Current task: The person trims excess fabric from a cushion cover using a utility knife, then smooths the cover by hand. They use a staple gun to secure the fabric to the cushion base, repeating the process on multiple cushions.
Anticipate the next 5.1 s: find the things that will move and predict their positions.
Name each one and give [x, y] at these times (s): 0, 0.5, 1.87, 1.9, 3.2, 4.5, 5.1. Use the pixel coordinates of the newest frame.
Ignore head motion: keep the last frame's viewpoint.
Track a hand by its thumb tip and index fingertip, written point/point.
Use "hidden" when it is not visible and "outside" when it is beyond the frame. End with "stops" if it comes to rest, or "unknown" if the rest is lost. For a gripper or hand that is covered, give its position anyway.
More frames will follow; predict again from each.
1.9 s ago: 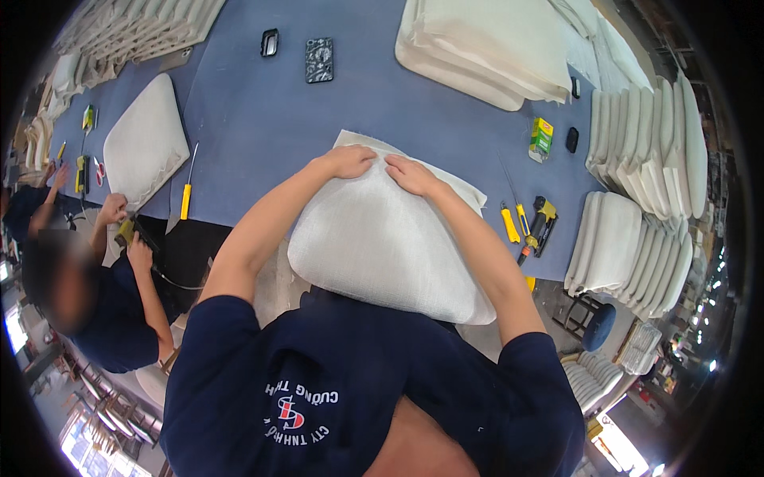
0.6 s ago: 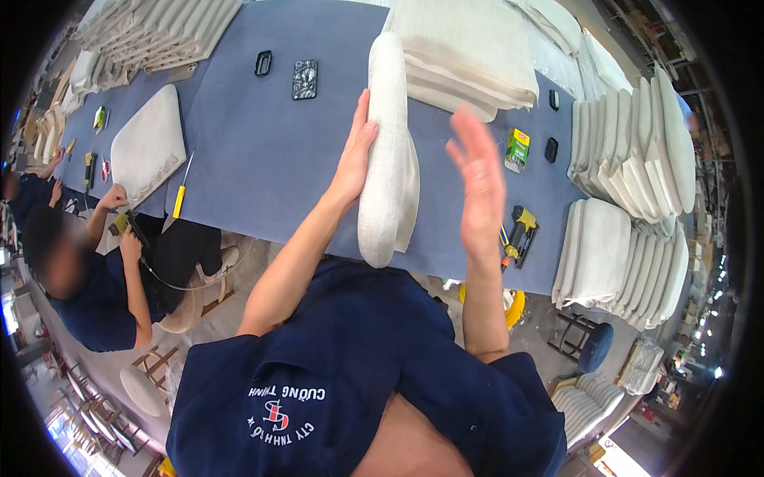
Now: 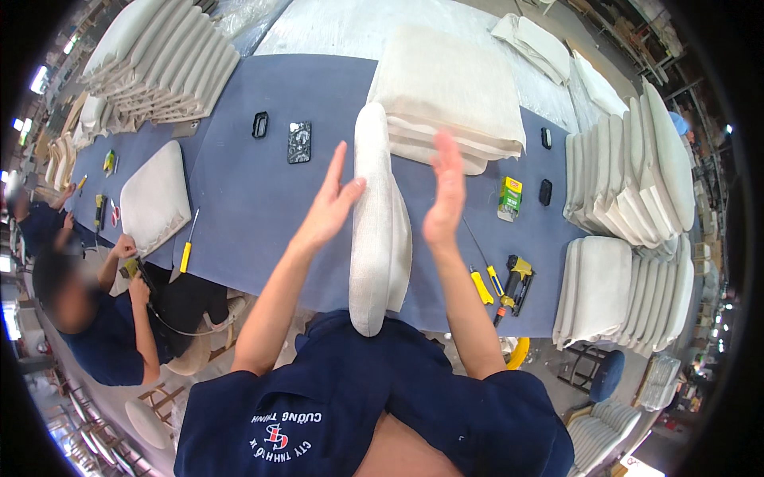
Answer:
white fabric-covered seat cushion: [376, 221] [338, 225] [433, 350] [435, 351] [328, 244] [366, 323] [380, 307]
left hand: [360, 177]/[344, 142] [312, 162]/[294, 135] [420, 431]/[410, 432] [424, 433]/[415, 433] [227, 161]/[237, 160] [367, 388]/[414, 396] [423, 355]/[462, 353]
right hand: [439, 177]/[442, 136] [407, 239]/[408, 229] [514, 342]/[494, 343] [514, 346]/[493, 347] [413, 294]/[386, 295] [422, 338]/[407, 325] [415, 324]/[399, 314]

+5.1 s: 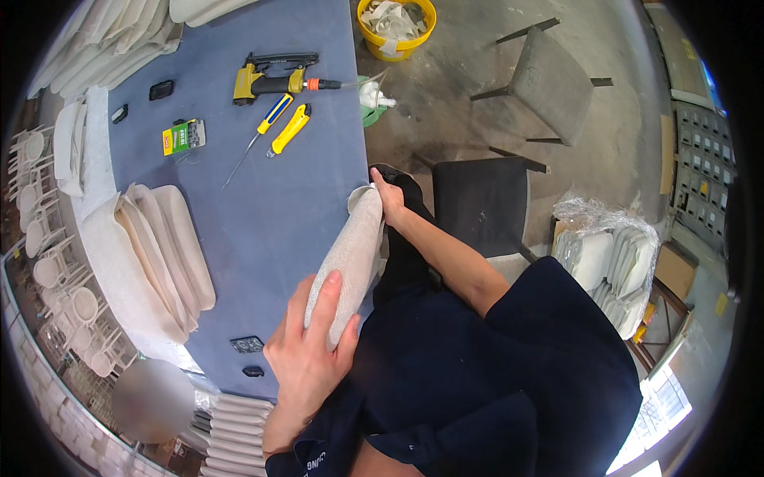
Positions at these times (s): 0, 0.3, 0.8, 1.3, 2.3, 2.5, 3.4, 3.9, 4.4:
white fabric-covered seat cushion: [349, 262] [345, 259] [363, 258] [290, 330] [281, 340] [297, 269] [301, 245] [306, 262] [306, 262]
yellow and black pneumatic staple gun: [272, 79] [272, 79] [272, 79] [272, 79] [272, 79] [272, 79] [280, 58] [200, 171] [214, 230]
left hand: [350, 320]/[331, 274] [330, 306]/[299, 256] [323, 293]/[295, 236] [282, 393]/[263, 381] [232, 416]/[210, 378] [235, 332]/[237, 320] [262, 312]/[254, 316] [267, 188]/[244, 201] [288, 183]/[281, 165]
right hand: [374, 172]/[370, 188] [374, 176]/[377, 180] [388, 179]/[390, 186] [362, 124]/[359, 133] [407, 349]/[338, 284] [405, 339]/[380, 333] [291, 65]/[274, 44] [212, 172]/[215, 173] [228, 236]/[227, 227]

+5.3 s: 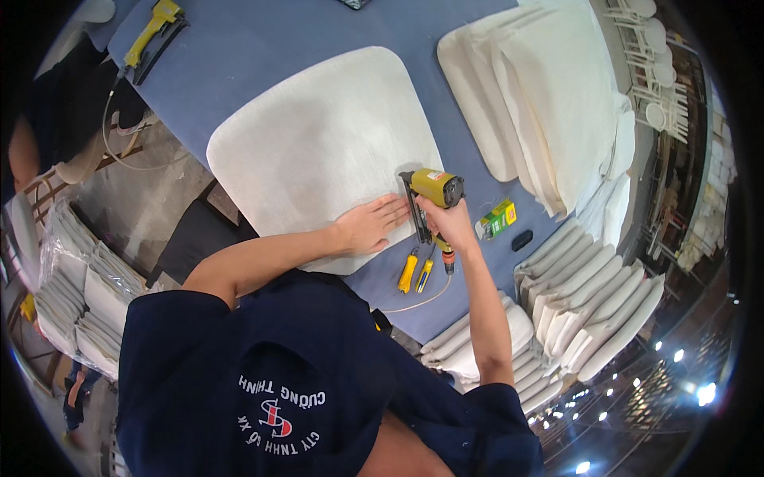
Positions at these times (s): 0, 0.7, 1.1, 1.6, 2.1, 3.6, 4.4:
white fabric-covered seat cushion: [325, 153] [325, 153] [325, 153] [325, 153] [325, 153] [349, 169] [374, 198]
yellow and black pneumatic staple gun: [431, 194] [421, 241] [394, 225] [388, 244] [370, 251] [436, 291] [436, 291]
left hand: [387, 240]/[408, 209] [305, 92]/[306, 61] [351, 254]/[370, 221] [291, 172]/[300, 139] [299, 241]/[311, 209] [263, 238]/[269, 183] [447, 149]/[482, 130]
right hand: [419, 200]/[420, 201] [408, 240]/[411, 245] [383, 225]/[386, 226] [376, 240]/[380, 246] [361, 248]/[364, 250] [399, 196]/[389, 182] [368, 295]/[379, 270]

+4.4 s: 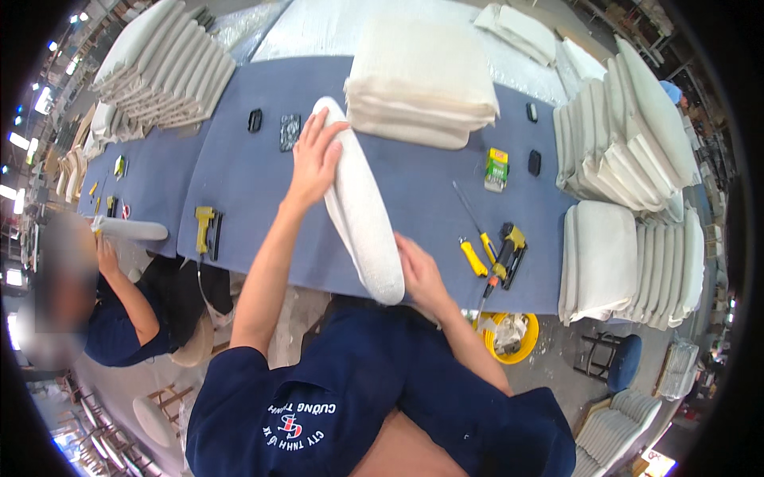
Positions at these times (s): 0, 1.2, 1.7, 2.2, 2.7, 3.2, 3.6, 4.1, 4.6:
white fabric-covered seat cushion: [361, 205] [362, 246] [361, 236] [361, 236] [361, 236] [363, 231] [362, 227] [366, 237] [367, 238]
left hand: [338, 146]/[344, 127] [292, 276]/[287, 274] [297, 309]/[292, 335] [312, 332]/[309, 326] [317, 320]/[320, 315] [286, 291]/[301, 281] [288, 284]/[302, 287] [285, 296]/[291, 308] [285, 301]/[291, 310]
right hand: [401, 254]/[393, 234] [435, 270]/[437, 277] [413, 316]/[416, 337] [383, 345]/[392, 346] [385, 332]/[400, 318] [409, 313]/[404, 300] [435, 303]/[422, 305] [443, 305]/[432, 310] [365, 298]/[353, 299]

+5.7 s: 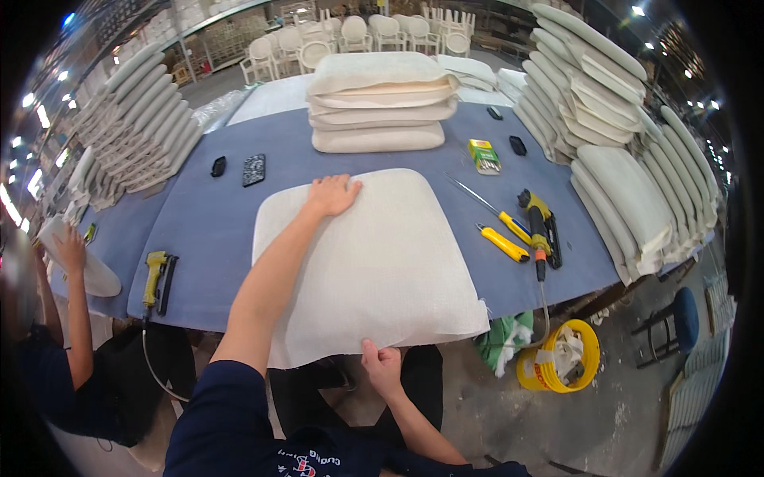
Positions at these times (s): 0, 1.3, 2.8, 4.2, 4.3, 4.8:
white fabric-covered seat cushion: [368, 265] [349, 270] [355, 276] [349, 265] stops
yellow and black pneumatic staple gun: [538, 224] [538, 224] [382, 375] [544, 241] stops
left hand: [355, 184]/[341, 178] [350, 337]/[361, 293] [355, 329]/[376, 292] [377, 313]/[395, 286] [399, 313]/[420, 288] [424, 315]/[447, 294]
right hand: [362, 342]/[363, 365] [450, 309]/[449, 307] [359, 380]/[368, 366] [446, 331]/[429, 341] [451, 329]/[436, 351] [401, 337]/[392, 346]

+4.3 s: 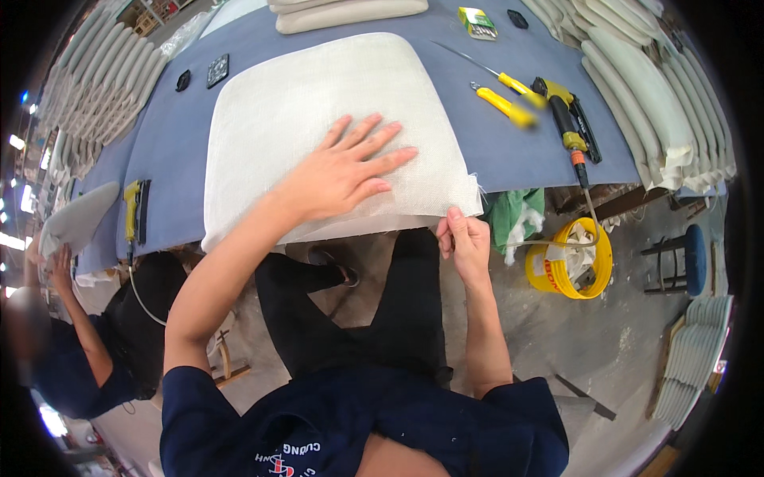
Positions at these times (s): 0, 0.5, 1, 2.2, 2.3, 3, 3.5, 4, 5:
white fabric-covered seat cushion: [334, 137] [333, 140] [336, 151] [344, 151] [337, 156] [327, 142] [341, 146] [334, 148] [334, 146]
yellow and black pneumatic staple gun: [565, 116] [565, 116] [565, 116] [565, 116] [565, 116] [565, 116] [563, 105] [496, 260] [566, 157]
left hand: [386, 182]/[411, 151] [419, 185]/[447, 160] [406, 145]/[429, 115] outside/[391, 5] [407, 37]/[407, 27] [393, 201]/[418, 144] [401, 199]/[428, 146] [404, 194]/[431, 147] [276, 218]/[281, 191]
right hand: [455, 206]/[437, 234] [393, 213]/[383, 225] [408, 221]/[406, 231] [412, 223]/[413, 235] [410, 219]/[410, 232] [397, 222]/[388, 231] [560, 121]/[576, 98] [457, 259]/[469, 242] [543, 177]/[560, 175]

